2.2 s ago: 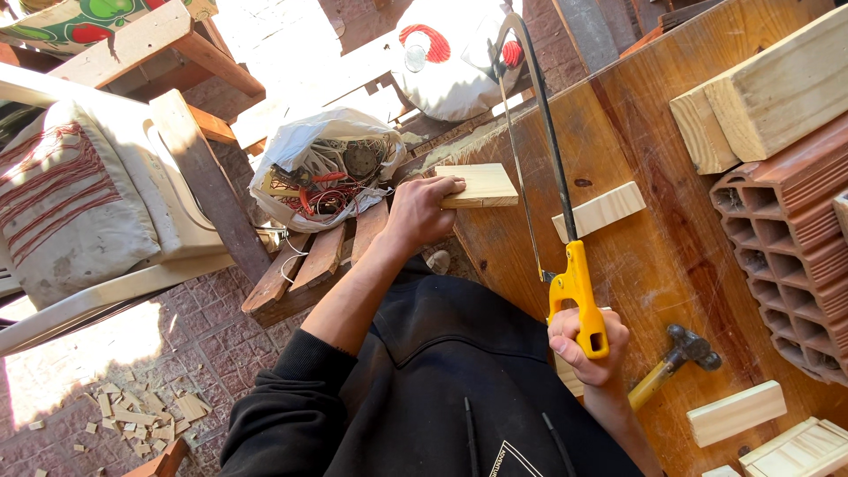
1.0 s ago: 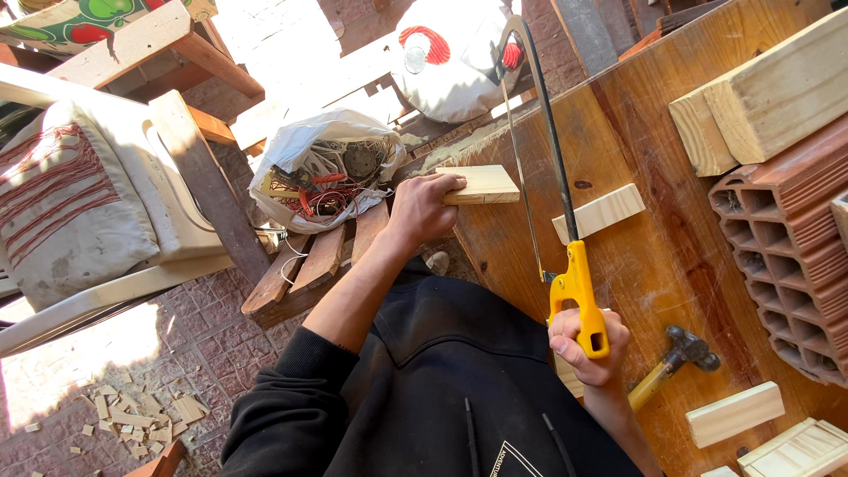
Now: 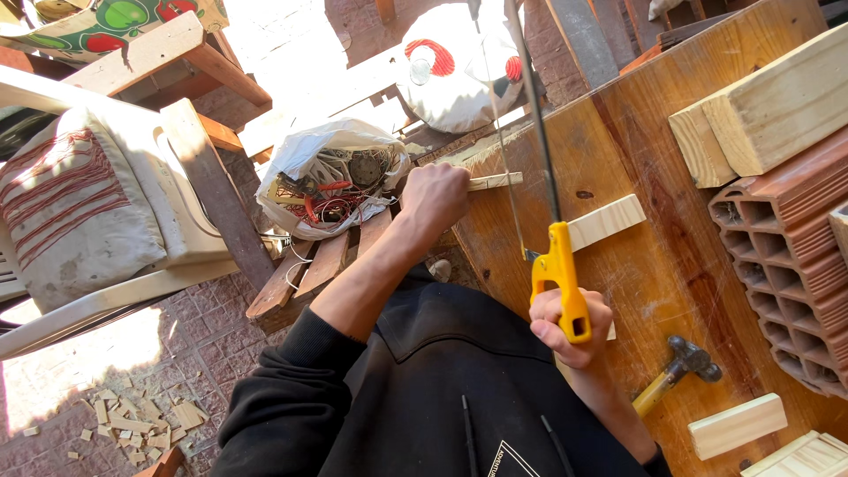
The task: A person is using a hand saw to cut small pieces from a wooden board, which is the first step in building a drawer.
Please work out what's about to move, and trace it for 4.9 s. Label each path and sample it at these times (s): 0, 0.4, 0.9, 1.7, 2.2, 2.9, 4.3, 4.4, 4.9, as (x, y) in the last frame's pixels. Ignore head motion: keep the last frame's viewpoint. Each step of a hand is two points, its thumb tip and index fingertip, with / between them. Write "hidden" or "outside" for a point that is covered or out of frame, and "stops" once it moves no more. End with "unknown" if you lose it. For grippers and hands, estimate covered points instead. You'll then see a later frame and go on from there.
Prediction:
hacksaw with yellow handle: (551, 201) (518, 191) (520, 205) (524, 208) (518, 163) (508, 149) (513, 152) (511, 144) (535, 239)
left hand: (462, 192)/(457, 194) (472, 195)/(462, 195) (473, 200)/(463, 198) (470, 195)/(460, 194) (473, 195)/(463, 196) (473, 204)/(466, 205) (479, 204)/(467, 198) (477, 200)/(466, 199) (474, 193)/(462, 192)
right hand: (536, 317)/(546, 333) (513, 302)/(524, 317) (514, 316)/(523, 329) (514, 315)/(525, 341) (508, 268)/(522, 298) (502, 247)/(518, 275) (502, 254)/(516, 286) (499, 243)/(510, 269) (519, 332)/(531, 359)

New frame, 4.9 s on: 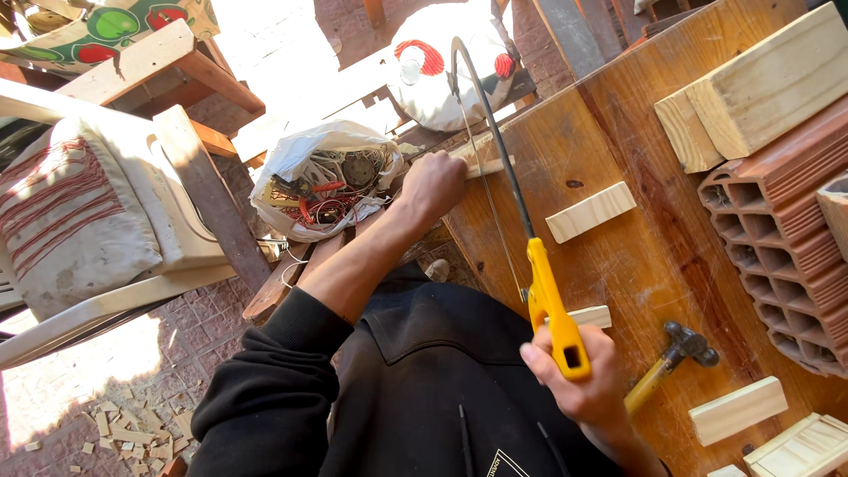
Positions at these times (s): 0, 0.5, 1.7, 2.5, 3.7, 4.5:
hacksaw with yellow handle: (525, 223) (500, 138) (473, 121) (496, 144) (479, 86) (526, 188)
small square pine board with saw cuts: (477, 168) (476, 164) (477, 162) (478, 157) (477, 166) (463, 139)
left hand: (466, 185)/(454, 185) (456, 172)/(450, 177) (464, 176)/(455, 181) (468, 174)/(459, 174) (466, 181)/(460, 183) (453, 157)/(440, 166)
right hand: (513, 316)/(525, 342) (491, 234)/(507, 268) (465, 210)/(481, 237) (505, 237)/(527, 276) (479, 161)/(495, 196) (544, 313)/(558, 337)

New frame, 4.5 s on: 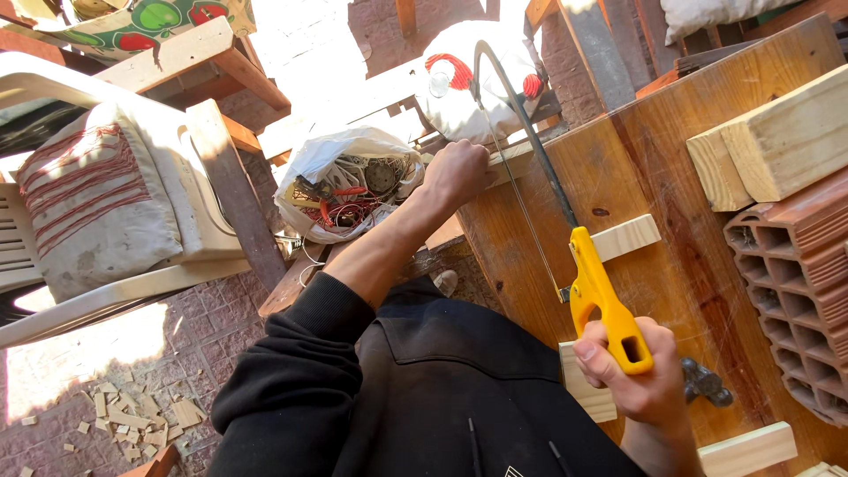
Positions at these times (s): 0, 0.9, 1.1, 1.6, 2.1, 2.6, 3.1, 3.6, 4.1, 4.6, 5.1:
hacksaw with yellow handle: (570, 219) (538, 171) (531, 114) (541, 143) (542, 142) (546, 166) (579, 267) (525, 106) (567, 210) (594, 221) (531, 109)
small square pine board with saw cuts: (497, 158) (506, 183) (504, 177) (505, 176) (506, 179) (500, 161) (499, 174) (509, 181) (502, 162) stops
left hand: (485, 174)/(471, 183) (493, 193)/(480, 193) (491, 188)/(480, 193) (495, 191)/(481, 188) (497, 193)/(480, 189) (488, 179)/(477, 177) (493, 184)/(477, 195) (494, 192)/(486, 195) (489, 177)/(483, 179) stops
right hand: (580, 346)/(592, 371) (551, 291)/(553, 292) (525, 213)/(538, 239) (542, 245)/(554, 275) (542, 242)/(552, 268) (542, 272)/(549, 298) (585, 406)/(601, 420) (523, 192)/(538, 223) (566, 333)/(579, 371) (614, 354)/(638, 382) (530, 190)/(544, 226)

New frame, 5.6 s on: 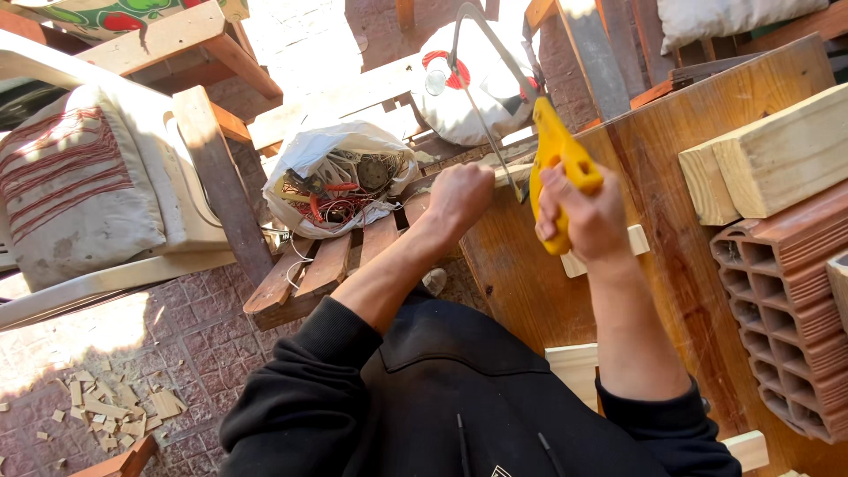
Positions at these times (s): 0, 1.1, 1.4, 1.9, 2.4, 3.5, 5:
hacksaw with yellow handle: (541, 109) (525, 111) (519, 101) (463, 116) (621, 138) (716, 235) (608, 252)
small square pine board with saw cuts: (502, 175) (500, 171) (493, 161) (511, 156) (537, 149) (501, 231) (478, 201)
left hand: (482, 188)/(478, 191) (484, 186)/(472, 189) (478, 166)/(471, 172) (460, 199)/(455, 202) (521, 179)/(525, 156) (490, 225)/(482, 211) (472, 249)/(465, 215)
right hand: (533, 173)/(543, 205) (525, 185)/(546, 216) (517, 162)/(533, 186) (472, 181)/(483, 196) (594, 247)/(591, 280) (696, 375)/(688, 389) (652, 398)/(609, 361)

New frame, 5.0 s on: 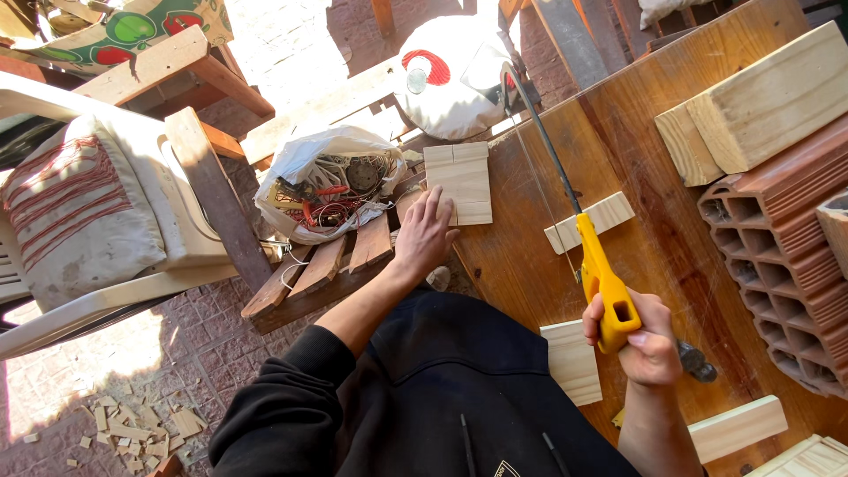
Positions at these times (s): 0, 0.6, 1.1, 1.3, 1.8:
hacksaw with yellow handle: (576, 209) (498, 205) (497, 219) (489, 218) (443, 127)
left hand: (458, 233)/(447, 199) (424, 177)/(419, 169) (429, 156)/(434, 176) stops
right hand: (631, 350)/(589, 321) (551, 320)/(522, 301) (545, 339)/(520, 317) (503, 318)/(509, 317) (449, 201)/(460, 220)

